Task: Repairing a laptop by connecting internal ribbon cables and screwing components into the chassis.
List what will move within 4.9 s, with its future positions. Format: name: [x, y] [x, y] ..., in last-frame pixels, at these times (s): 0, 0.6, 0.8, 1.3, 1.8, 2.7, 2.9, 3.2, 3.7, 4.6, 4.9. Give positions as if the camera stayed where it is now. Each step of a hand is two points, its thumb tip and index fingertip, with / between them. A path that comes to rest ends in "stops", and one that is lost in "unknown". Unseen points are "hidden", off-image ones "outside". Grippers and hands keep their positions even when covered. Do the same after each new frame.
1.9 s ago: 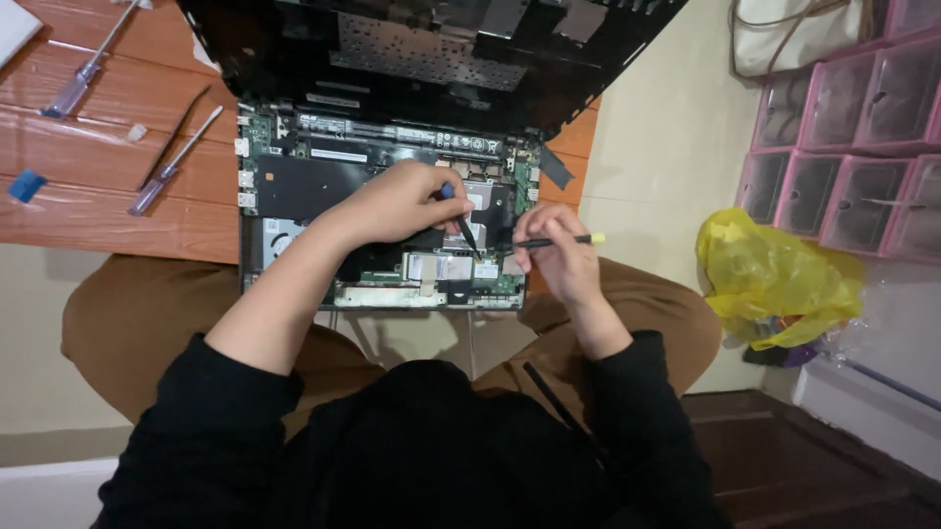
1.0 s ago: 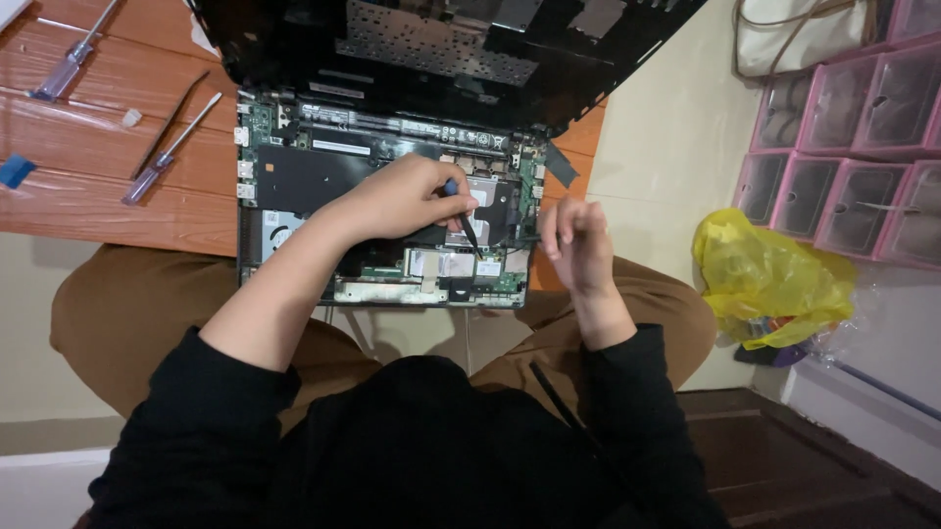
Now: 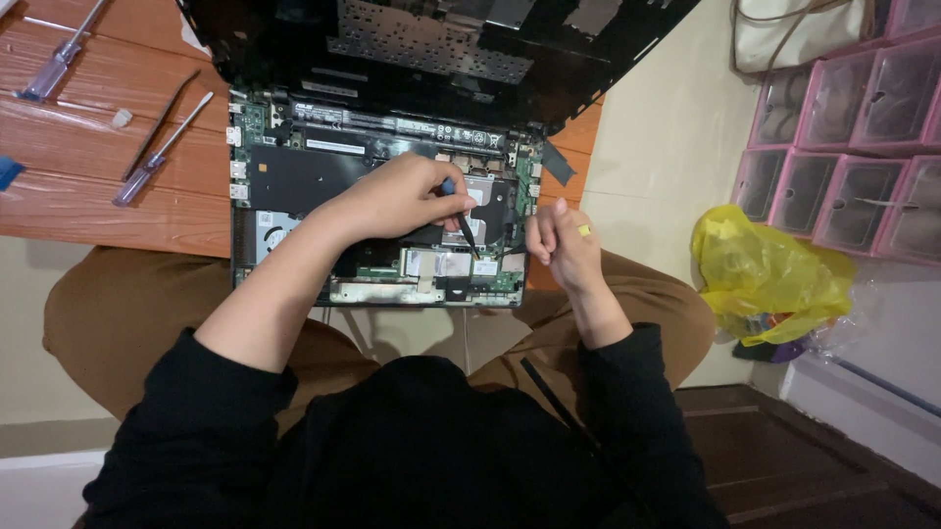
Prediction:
yellow-capped black screwdriver: [556, 240] [554, 243] [550, 246] [551, 253] [545, 272] [559, 242] [559, 241] [561, 245] [559, 247] [547, 251] [540, 258]
right hand: [567, 195]/[554, 249] [562, 199]/[550, 255] [550, 202]/[546, 259] [555, 212]/[545, 265] [548, 234]/[537, 287] [573, 197]/[558, 242] [572, 197]/[558, 242] [573, 203]/[557, 251] [563, 206]/[551, 255] [538, 210]/[541, 264] [530, 219]/[522, 272]

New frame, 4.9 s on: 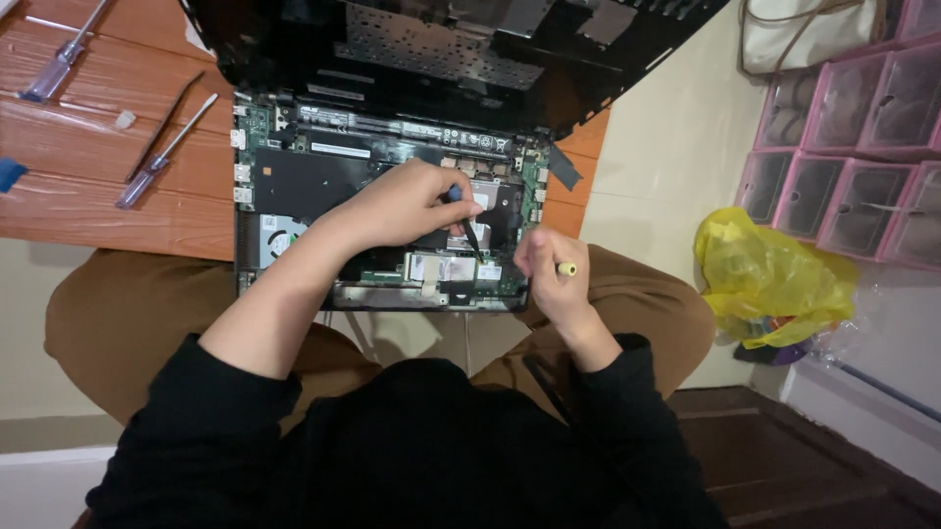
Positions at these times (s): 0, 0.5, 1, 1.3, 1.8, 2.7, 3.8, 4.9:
yellow-capped black screwdriver: [545, 264] [565, 246] [563, 251] [564, 252] [560, 256] [564, 251] [551, 271] [563, 253]
right hand: [536, 226]/[527, 279] [553, 208]/[549, 257] [564, 208]/[557, 257] [563, 207]/[556, 257] [556, 213]/[551, 263] [570, 206]/[560, 254] [544, 229]/[540, 282] [567, 209]/[559, 259]

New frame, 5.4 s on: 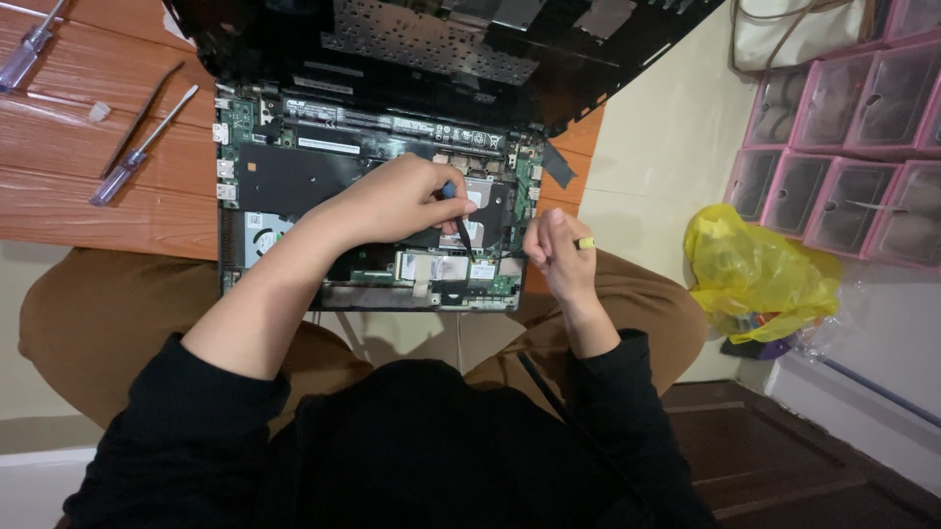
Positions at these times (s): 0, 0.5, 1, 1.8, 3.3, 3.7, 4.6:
blue-capped black screwdriver: [459, 222] [460, 222] [461, 222] [460, 223] [460, 221] [457, 216] [461, 181]
yellow-capped black screwdriver: [557, 250] [560, 250] [559, 251] [546, 275] [549, 266] [535, 270] [622, 196]
left hand: [464, 207]/[456, 217] [464, 207]/[456, 217] [465, 207]/[459, 218] [465, 204]/[456, 217] [461, 208]/[455, 218] [461, 203]/[455, 212] [465, 163]/[467, 173]
right hand: [562, 205]/[551, 255] [564, 205]/[554, 253] [560, 209]/[552, 258] [536, 237]/[532, 288] [539, 223]/[539, 277] [529, 226]/[517, 279] [648, 153]/[603, 184]

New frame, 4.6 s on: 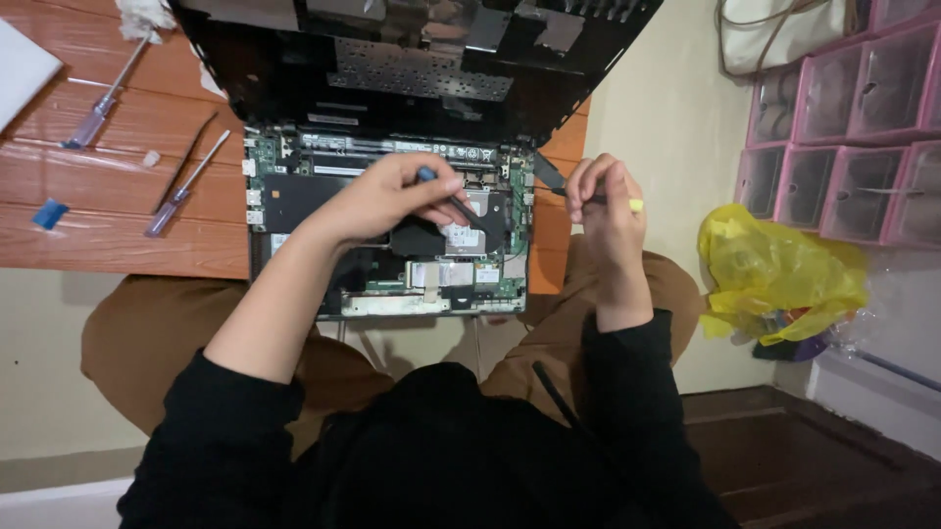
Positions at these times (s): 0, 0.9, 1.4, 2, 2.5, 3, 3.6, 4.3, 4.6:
blue-capped black screwdriver: [454, 201] [431, 206] [435, 216] [437, 219] [436, 220] [436, 223] [439, 221] stops
yellow-capped black screwdriver: [606, 201] [576, 178] [556, 169] [559, 167] [544, 173] [526, 170] [544, 163] [555, 154] [552, 160]
black shield flap with white labels: [418, 238] [462, 204] [467, 200] [466, 206] stops
left hand: [456, 185]/[459, 193] [436, 187]/[437, 201] [437, 195]/[434, 205] stops
right hand: [624, 160]/[587, 193] [567, 137]/[564, 188] [534, 139]/[540, 189] [537, 134]/[538, 185] [521, 145]/[524, 198] [502, 144]/[520, 193] [523, 136]/[527, 193] [536, 128]/[541, 172] [534, 130]/[538, 176]

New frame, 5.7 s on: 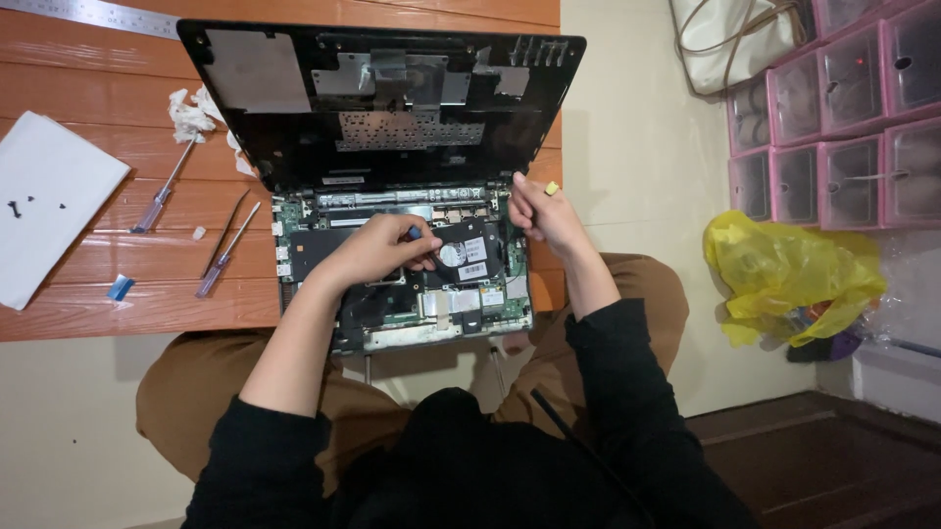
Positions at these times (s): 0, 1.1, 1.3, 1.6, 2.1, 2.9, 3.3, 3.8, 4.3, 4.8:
right hand: [517, 170]/[528, 212] [517, 169]/[526, 213] [513, 173]/[526, 216] [516, 171]/[528, 215] [517, 171]/[528, 214] [521, 172]/[530, 215] [513, 184]/[531, 227] [500, 187]/[521, 229] [508, 183]/[527, 225] [508, 182]/[523, 227]

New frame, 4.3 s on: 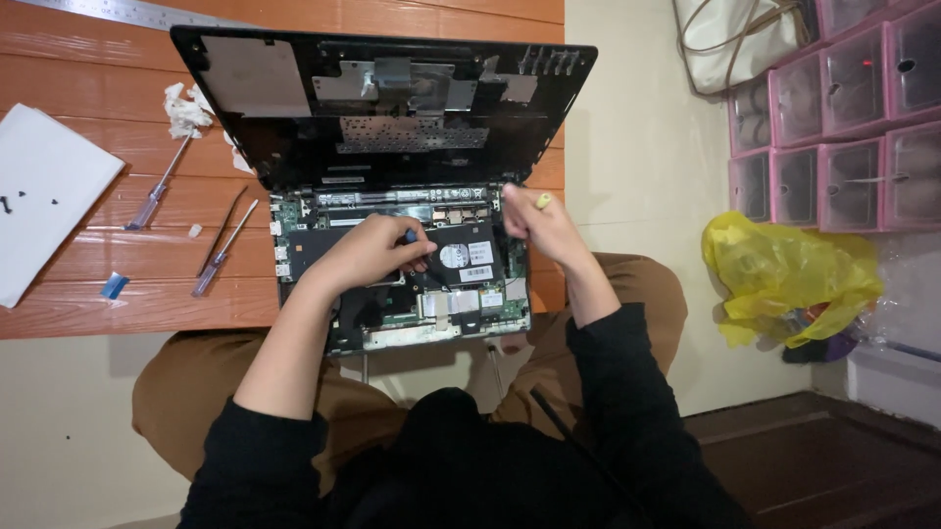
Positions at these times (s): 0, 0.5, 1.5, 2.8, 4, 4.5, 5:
yellow-capped black screwdriver: [534, 204] [535, 204] [526, 209] [528, 209] [521, 215] [564, 206] [541, 212]
right hand: [508, 182]/[527, 226] [509, 181]/[523, 227] [498, 193]/[518, 234] [504, 184]/[517, 228] [496, 195]/[506, 239] [541, 176]/[542, 222] [522, 184]/[527, 223]

